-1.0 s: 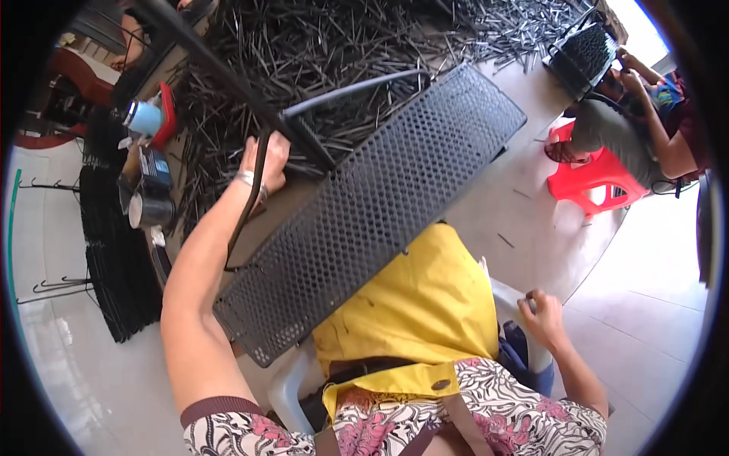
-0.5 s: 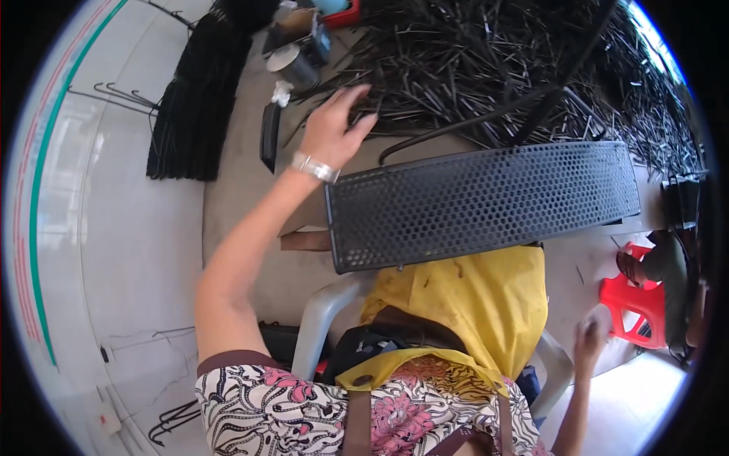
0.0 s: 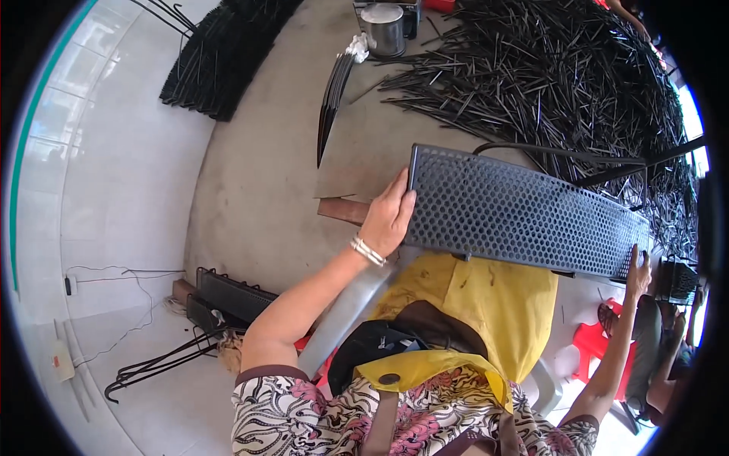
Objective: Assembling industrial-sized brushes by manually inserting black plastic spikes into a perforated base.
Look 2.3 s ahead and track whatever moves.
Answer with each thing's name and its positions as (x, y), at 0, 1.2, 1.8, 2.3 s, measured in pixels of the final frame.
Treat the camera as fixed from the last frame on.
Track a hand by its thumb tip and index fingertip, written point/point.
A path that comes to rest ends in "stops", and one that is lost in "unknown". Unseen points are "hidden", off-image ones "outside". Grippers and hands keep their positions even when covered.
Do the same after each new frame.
black perforated brush base with handle: (526, 217) (528, 208) (545, 216) (559, 225)
flat black sheet: hidden (321, 101) (279, 202) (297, 288)
left hand: (414, 196)/(408, 168) (312, 93)/(304, 86) (267, 229)/(263, 225) (254, 268)/(269, 271)
right hand: (635, 247)/(646, 252) (578, 236)/(583, 224) (559, 237)/(571, 225) (370, 293)/(379, 281)

